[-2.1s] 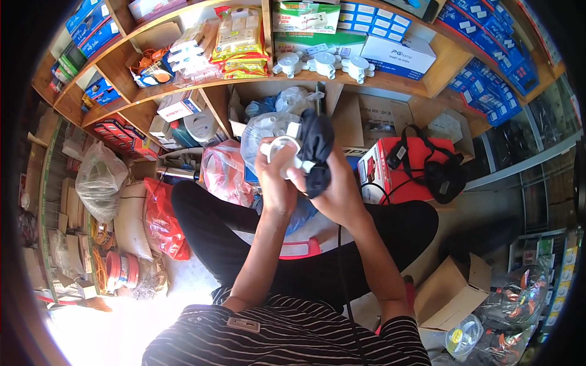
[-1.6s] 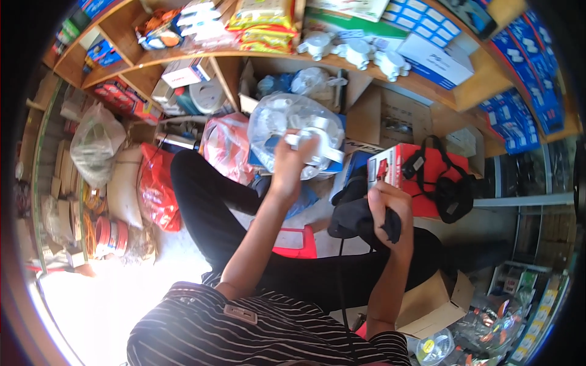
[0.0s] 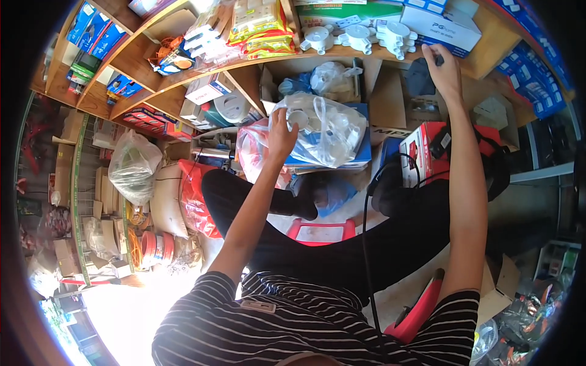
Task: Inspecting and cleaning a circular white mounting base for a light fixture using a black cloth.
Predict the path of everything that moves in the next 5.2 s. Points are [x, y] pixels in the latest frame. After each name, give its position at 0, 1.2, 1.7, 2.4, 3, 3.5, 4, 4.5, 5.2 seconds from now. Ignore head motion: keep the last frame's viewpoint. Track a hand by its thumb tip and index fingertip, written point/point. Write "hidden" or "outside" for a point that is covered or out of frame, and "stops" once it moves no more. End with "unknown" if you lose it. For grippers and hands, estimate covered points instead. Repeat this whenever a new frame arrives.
white round plastic mounting base: [295, 120] [267, 122] [321, 79] [311, 105] [310, 109] [306, 109] [297, 106] stops
black cloth: [422, 75] [384, 109] [399, 126] [366, 127] [356, 131] [345, 142] [361, 130] [387, 114] [355, 146]
left hand: [297, 124]/[287, 109] [263, 125]/[264, 119] [297, 88]/[317, 80] [296, 121]/[310, 110] [303, 121]/[313, 110] [287, 122]/[303, 105] [273, 121]/[293, 103] [273, 120]/[295, 100] [300, 126]/[301, 101]
right hand: [423, 46]/[429, 49] [429, 65]/[410, 74] [437, 84]/[435, 96] [412, 99]/[392, 108] [384, 118]/[365, 132] [367, 135]/[354, 100] [396, 116]/[403, 102] [424, 87]/[415, 84] [371, 115]/[370, 98]

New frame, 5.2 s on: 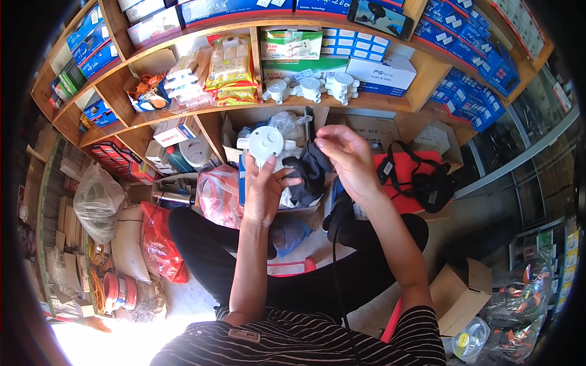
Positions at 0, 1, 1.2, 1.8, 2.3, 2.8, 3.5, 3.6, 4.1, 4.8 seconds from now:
white round plastic mounting base: [266, 144] hidden hidden [278, 155] hidden hidden hidden hidden hidden hidden
black cloth: [309, 172] [282, 156] [273, 154] [293, 177] [304, 170] [301, 178] [294, 181] [293, 185] [293, 188] [270, 175]
left hand: [266, 156]/[266, 139] [276, 163]/[275, 144] [266, 159]/[268, 145] [270, 158]/[282, 152] [301, 170]/[312, 157] [299, 173]/[304, 153] [287, 176]/[298, 160] [286, 175]/[298, 160] [282, 172]/[296, 163] [256, 165]/[271, 146]
right hand: [320, 145]/[319, 133] [299, 168]/[303, 153] [297, 171]/[303, 158] [317, 171]/[309, 164] [305, 161]/[305, 126] [309, 163]/[300, 122] [307, 160]/[299, 138] [301, 165]/[298, 149] [297, 181]/[291, 143] [284, 191]/[290, 137]

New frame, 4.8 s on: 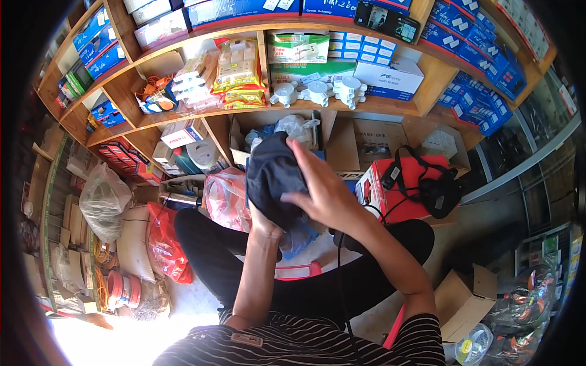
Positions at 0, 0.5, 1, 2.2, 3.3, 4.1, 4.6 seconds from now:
white round plastic mounting base: hidden hidden [260, 170] [283, 159] [304, 202] [291, 197] [273, 192]
black cloth: [275, 180] [292, 170] [299, 169] [315, 190] [327, 208] [359, 179] [370, 169]
left hand: [260, 169]/[276, 151] [274, 168]/[272, 143] [279, 179]/[271, 145] [290, 169]/[262, 143] [292, 172]/[310, 174] [296, 175]/[302, 184] [278, 170]/[281, 178]
right hand: [288, 196]/[295, 142] [316, 173]/[314, 146] [311, 163]/[321, 152] [306, 170]/[316, 165] [319, 185]/[326, 165] [385, 195]/[380, 168] [370, 177]/[372, 165]

